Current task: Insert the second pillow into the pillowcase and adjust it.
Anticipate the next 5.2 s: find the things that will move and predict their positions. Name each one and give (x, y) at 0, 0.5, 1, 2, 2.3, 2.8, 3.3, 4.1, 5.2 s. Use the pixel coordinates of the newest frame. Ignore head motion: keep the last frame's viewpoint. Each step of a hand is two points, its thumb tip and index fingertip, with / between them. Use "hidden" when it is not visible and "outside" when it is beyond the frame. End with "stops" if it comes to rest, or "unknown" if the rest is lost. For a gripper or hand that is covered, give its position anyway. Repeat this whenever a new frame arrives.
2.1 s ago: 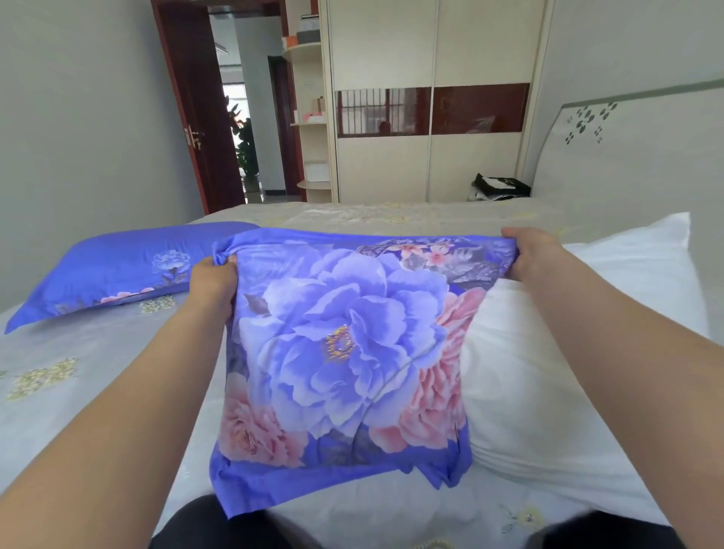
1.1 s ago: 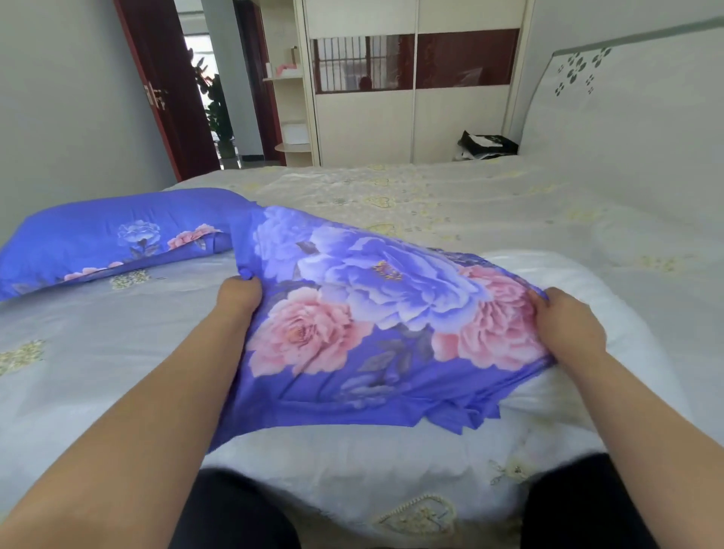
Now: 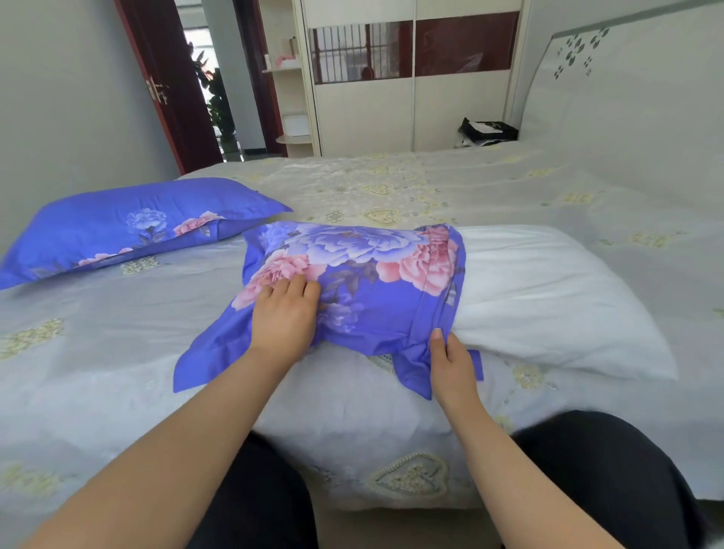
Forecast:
blue floral pillowcase: (345, 289) (330, 285) (336, 288) (337, 288) (341, 294) (343, 270) (370, 287) (374, 302) (376, 305)
white pillow: (520, 297) (512, 295) (508, 294) (488, 289) (484, 290) (498, 294) (537, 257) (580, 286) (545, 203)
left hand: (304, 317)/(302, 305) (376, 303)/(364, 304) (324, 309)/(323, 321) (270, 313)/(262, 318) (280, 314)/(271, 353) (242, 263)/(254, 272) (218, 286)/(226, 290) (228, 308)/(228, 315) (330, 246)/(299, 208)
right hand: (437, 328)/(431, 353) (411, 318)/(407, 339) (419, 314)/(425, 338) (392, 280)/(401, 307) (405, 291)/(410, 311) (412, 317)/(412, 347) (531, 297)/(525, 307) (484, 258)/(494, 275) (399, 238)/(421, 225)

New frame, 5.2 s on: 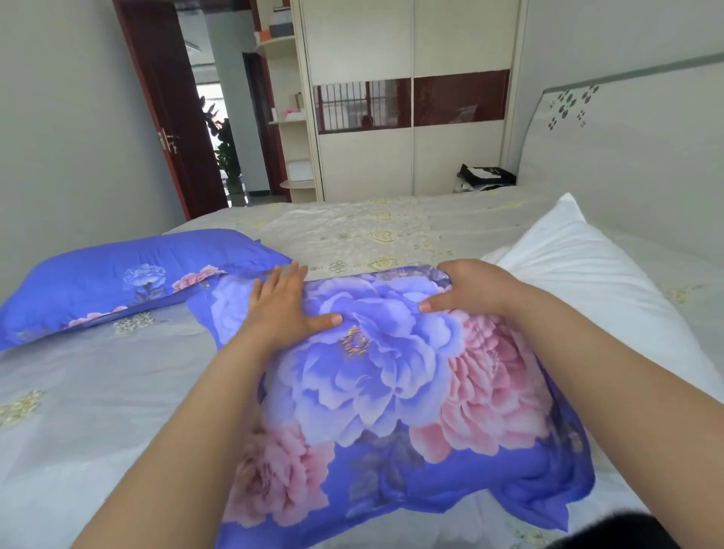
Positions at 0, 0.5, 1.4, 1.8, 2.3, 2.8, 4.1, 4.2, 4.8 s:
blue floral pillowcase: (390, 385) (356, 209) (348, 354) (355, 356) (392, 351) (390, 352) (395, 344) (394, 342) (391, 348)
white pillow: (577, 277) (557, 201) (519, 351) (520, 351) hidden hidden hidden hidden hidden
left hand: (339, 317)/(306, 273) (302, 234)/(293, 235) (267, 340)/(257, 349) (280, 342)/(273, 357) (427, 417)/(418, 406) (354, 386)/(339, 376) (363, 401)/(352, 385) (365, 410)/(355, 397) (349, 407)/(346, 413)
right hand: (415, 309)/(438, 294) (418, 253)/(446, 249) (407, 361)/(430, 339) (427, 350)/(442, 348) (419, 284)/(423, 261) (431, 400)/(442, 378) (416, 378)/(424, 376) (413, 378)/(422, 380) (405, 390)/(411, 395)

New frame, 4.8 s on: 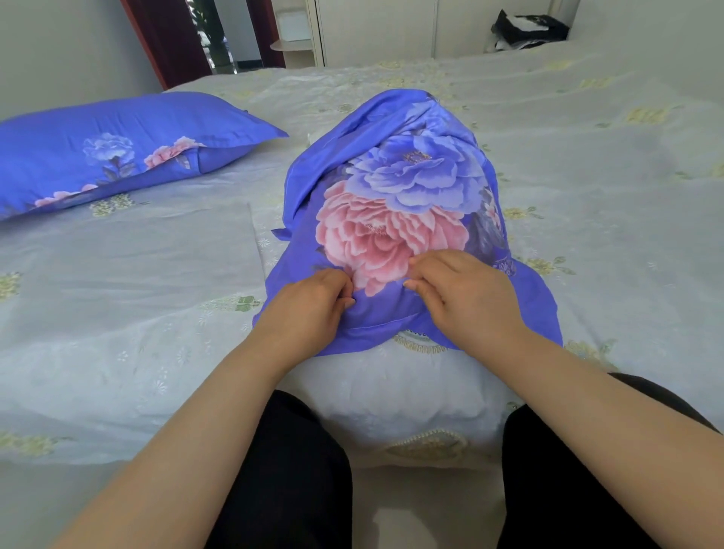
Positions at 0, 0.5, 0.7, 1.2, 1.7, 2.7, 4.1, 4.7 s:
blue floral pillowcase: (396, 226) (398, 230) (404, 229) (406, 226) (404, 237) (402, 232) (352, 234) (352, 235)
white pillow: hidden hidden hidden hidden hidden (493, 136) (524, 180) (510, 165)
left hand: (345, 294)/(341, 301) (348, 294)/(346, 308) (353, 278)/(337, 289) (376, 271)/(354, 279) (361, 275)/(347, 281) (372, 240)/(338, 273) (293, 262)/(251, 242) (290, 241)/(248, 225)
right hand: (412, 275)/(418, 282) (404, 266)/(412, 276) (407, 264)/(413, 274) (402, 267)/(414, 270) (436, 302)/(462, 297) (439, 247)/(454, 262) (396, 156)/(464, 133) (382, 148)/(393, 149)

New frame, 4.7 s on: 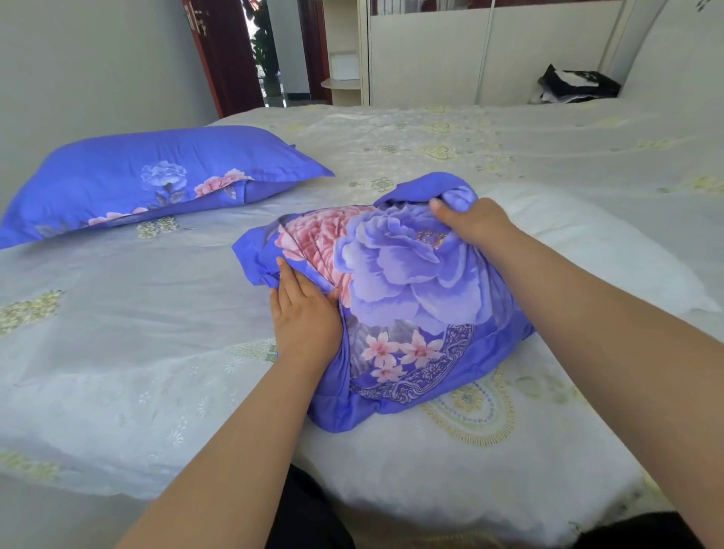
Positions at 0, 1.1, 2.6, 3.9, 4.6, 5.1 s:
blue floral pillowcase: (396, 294) (403, 289) (414, 293) (419, 220) (444, 252) (465, 253)
white pillow: (583, 243) (603, 257) (678, 287) (494, 372) (532, 413) (493, 399)
left hand: (330, 294)/(290, 272) (328, 292)/(281, 288) (278, 282)/(248, 265) (452, 267)/(447, 264) (490, 360)/(432, 269) (422, 300)/(414, 294)
right hand: (437, 208)/(446, 207) (511, 256)/(539, 264) (510, 274)/(572, 233) (521, 281)/(546, 233) (546, 274)/(545, 249) (546, 330)/(586, 278)

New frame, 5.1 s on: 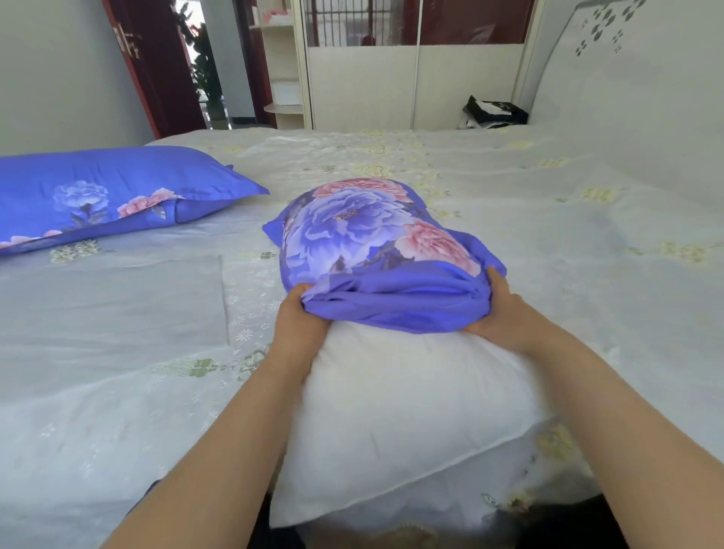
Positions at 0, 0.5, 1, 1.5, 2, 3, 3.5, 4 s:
blue floral pillowcase: (379, 255) (361, 201) (362, 244) (370, 280) (369, 289) (376, 309) (361, 307) (368, 318)
white pillow: (407, 385) (377, 332) (374, 350) (395, 405) (395, 405) hidden hidden hidden
left hand: (339, 300)/(334, 296) (310, 247)/(298, 229) (291, 287)/(286, 298) (321, 384)/(332, 381) (234, 400)/(255, 385) (307, 484)/(320, 442) (324, 453)/(331, 445) (369, 483)/(366, 432)
right hand: (453, 320)/(485, 272) (437, 265)/(449, 253) (497, 262)/(480, 244) (493, 363)/(536, 356) (529, 358)/(521, 354) (370, 466)/(403, 439) (447, 413)/(431, 368) (558, 359)/(546, 329)

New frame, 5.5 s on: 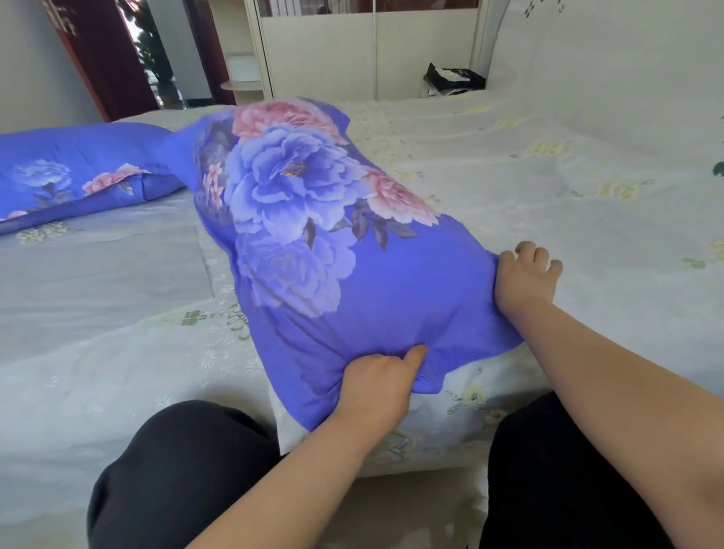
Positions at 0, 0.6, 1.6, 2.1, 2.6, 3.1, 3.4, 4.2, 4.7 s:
blue floral pillowcase: (351, 255) (340, 260) (337, 254) (326, 260) (386, 156) (298, 157) (290, 171) (311, 175) (311, 174)
white pillow: (288, 428) hidden hidden hidden hidden (325, 236) (299, 259) (362, 265) (328, 283)
left hand: (388, 421)/(413, 373) (334, 371)/(350, 333) (399, 326)/(342, 337) (350, 362)/(296, 307) (392, 303)/(390, 306) (271, 252)/(250, 219) (256, 287)/(229, 260) (296, 302)/(261, 325) (283, 234)/(271, 205)
right hand: (511, 273)/(509, 261) (409, 270)/(406, 240) (413, 246)/(438, 241) (407, 245)/(412, 263) (383, 173)/(376, 146) (248, 282)/(237, 249) (340, 250)/(371, 237) (437, 272)/(451, 210) (321, 272)/(321, 240)

